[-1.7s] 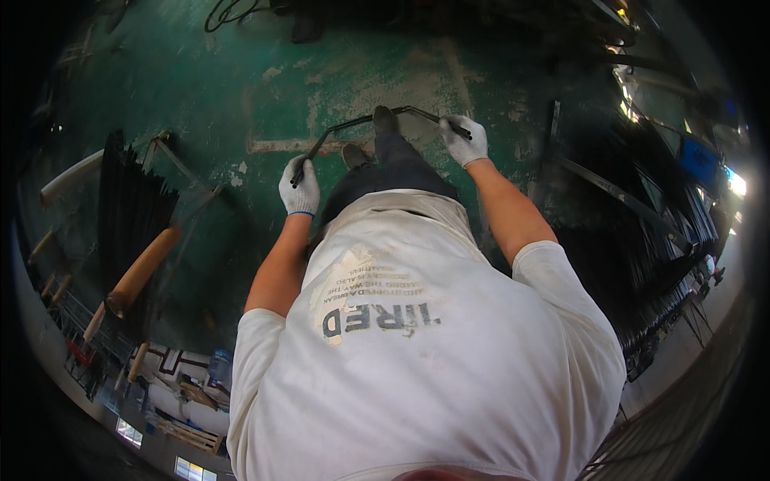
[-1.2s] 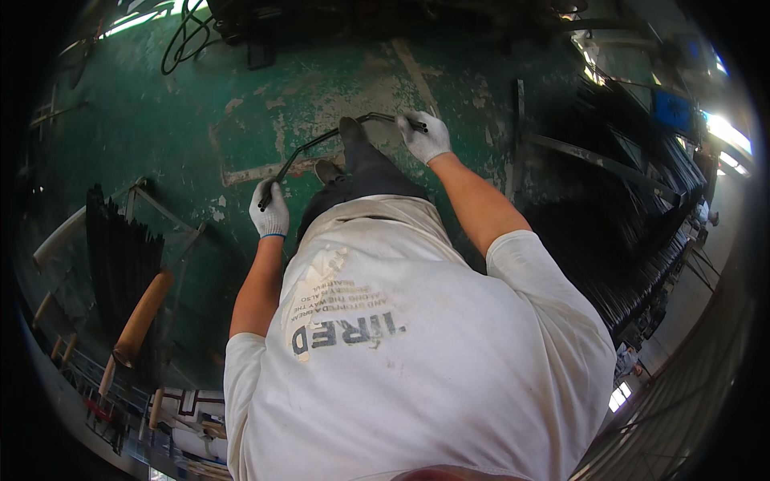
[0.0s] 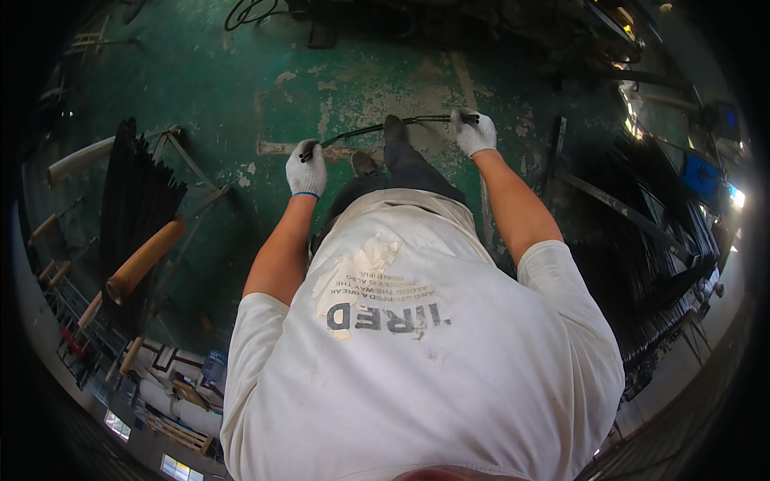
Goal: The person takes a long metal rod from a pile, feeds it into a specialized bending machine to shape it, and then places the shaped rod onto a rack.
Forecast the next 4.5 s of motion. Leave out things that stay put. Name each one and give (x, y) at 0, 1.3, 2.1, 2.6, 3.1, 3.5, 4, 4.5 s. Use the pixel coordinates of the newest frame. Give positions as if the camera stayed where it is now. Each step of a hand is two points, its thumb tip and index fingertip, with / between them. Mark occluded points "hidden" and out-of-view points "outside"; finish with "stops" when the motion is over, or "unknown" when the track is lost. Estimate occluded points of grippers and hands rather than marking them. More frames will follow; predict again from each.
left hand: (318, 146)/(317, 142) (319, 157)/(319, 152) (319, 159)/(319, 155) (321, 155)/(320, 151) (321, 157)/(320, 153) (321, 158)/(320, 154) (325, 173)/(324, 167) (324, 169)/(323, 164)
right hand: (455, 113)/(456, 115) (456, 123)/(456, 121) (454, 128)/(454, 127) (456, 125)/(456, 125) (456, 125)/(458, 124) (457, 125)/(458, 125) (462, 140)/(461, 138) (461, 134)/(461, 133)

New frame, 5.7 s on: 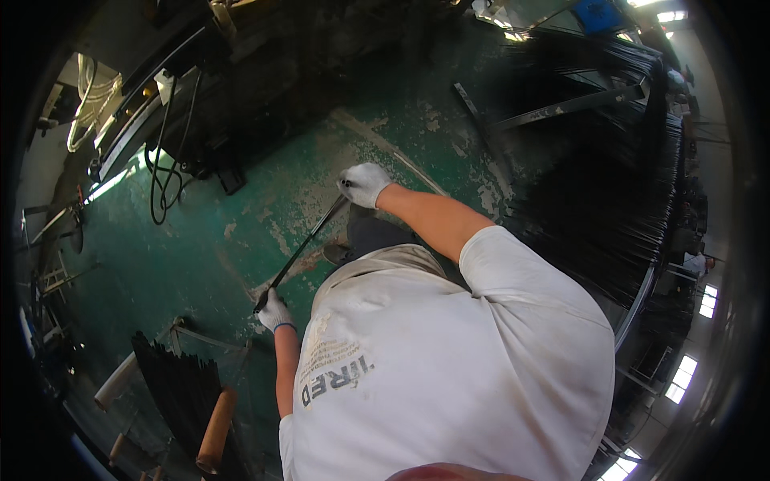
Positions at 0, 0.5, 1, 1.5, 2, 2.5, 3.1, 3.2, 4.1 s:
bunch of bent black metal rods: (310, 238) (396, 145) (455, 224) (484, 348) (550, 440) (640, 465) (637, 408) hidden hidden
left hand: (272, 288)/(272, 289) (315, 212)/(311, 204) (381, 158)/(381, 164) (463, 212)/(454, 231) (525, 286)/(518, 305) (542, 321)/(533, 332) (518, 302)/(514, 310) (516, 314)/(511, 320) (485, 178)/(480, 183)
right hand: (345, 186)/(348, 185) (302, 197)/(303, 197) (370, 197)/(388, 187) (485, 314)/(481, 301) (558, 402)/(559, 396) (638, 424)/(633, 420) (627, 394)/(621, 395) (620, 390)/(612, 393) (507, 270)/(504, 271)

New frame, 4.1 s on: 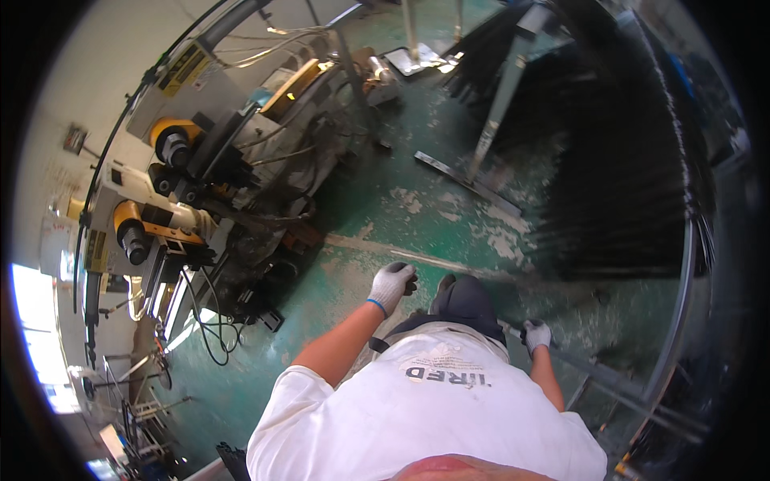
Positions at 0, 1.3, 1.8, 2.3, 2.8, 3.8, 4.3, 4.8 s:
left hand: (412, 266)/(415, 269) (179, 56)/(177, 55) (177, 59)/(175, 58) (192, 56)/(189, 58) (354, 1)/(343, 3) (372, 8)/(356, 11) stops
right hand: (525, 322)/(524, 323) (184, 34)/(181, 33) (185, 50)/(179, 54) outside outside (356, 13)/(357, 17) stops

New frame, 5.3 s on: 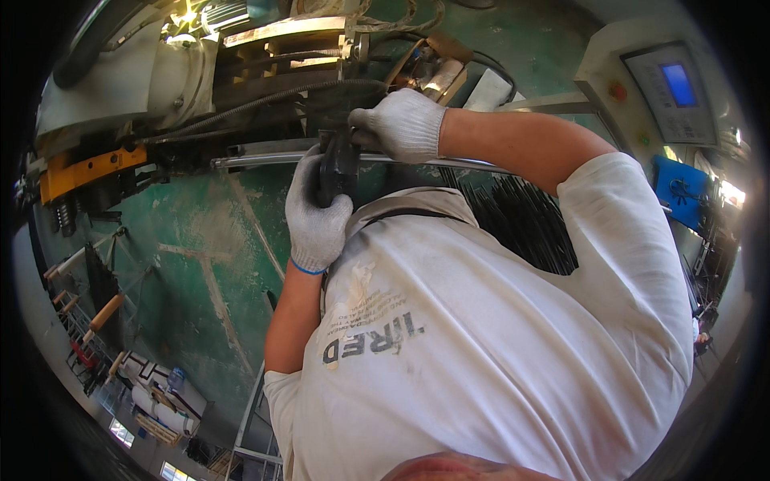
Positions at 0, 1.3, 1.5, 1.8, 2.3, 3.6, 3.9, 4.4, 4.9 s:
right hand: (361, 138)/(360, 123) (362, 135)/(355, 127) (355, 140)/(350, 129) (339, 135)/(350, 128) (339, 137)/(353, 132) (354, 132)/(352, 127) (362, 138)/(360, 133) (367, 110)/(364, 103) (356, 125)/(350, 120)

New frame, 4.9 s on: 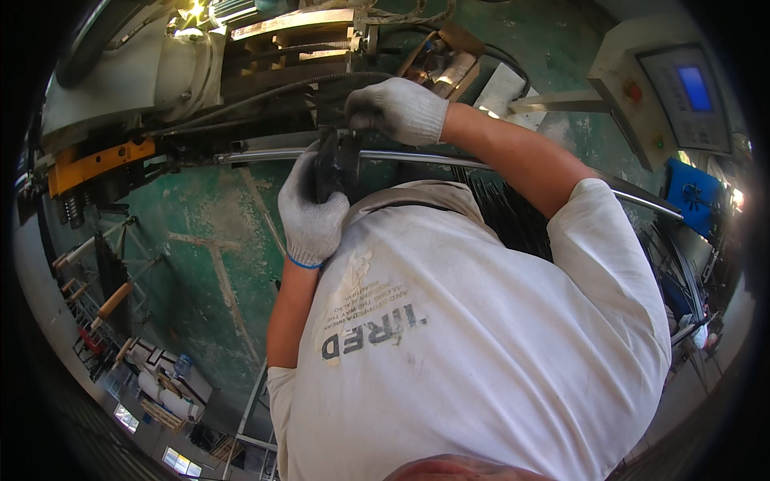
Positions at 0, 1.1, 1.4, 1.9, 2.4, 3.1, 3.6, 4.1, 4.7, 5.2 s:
L-shaped metal hex key: (353, 130) (343, 135) (357, 119) (375, 118) (163, 99) hidden hidden hidden hidden hidden
left hand: (336, 191)/(331, 150) (335, 192)/(330, 151) (336, 191)/(331, 145) (350, 182)/(338, 149) (234, 219)/(228, 193) (153, 248)/(149, 236) (88, 231)/(92, 213) (104, 242)/(109, 220) (113, 227)/(116, 217) (109, 221)/(111, 214)
right hand: (360, 121)/(354, 115) (360, 132)/(350, 126) (371, 114)/(371, 108) (390, 123)/(399, 117) (152, 112)/(145, 79) unknown

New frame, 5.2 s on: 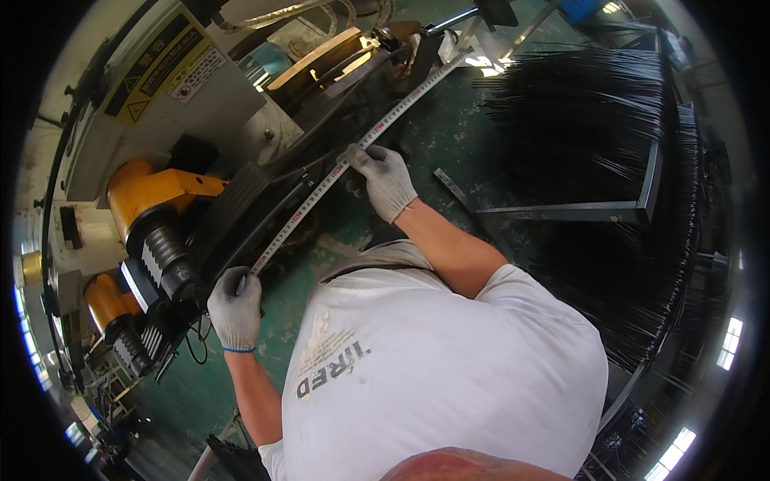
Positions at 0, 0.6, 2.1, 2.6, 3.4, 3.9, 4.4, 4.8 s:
green tape measure: (242, 285) (202, 295) (225, 292) (255, 229) outside outside hidden hidden
left hand: (248, 277)/(244, 273) (203, 285)/(197, 285) (234, 274)/(224, 277) (224, 202)/(240, 193) (244, 195)/(235, 191) (255, 196)/(245, 194) (293, 327)/(293, 323) (279, 390)/(279, 386)
right hand: (352, 145)/(343, 162) (417, 60)/(408, 68) (363, 114)/(358, 110) (264, 246)/(235, 193) outside outside (154, 139)/(142, 121) (262, 344)/(257, 339)

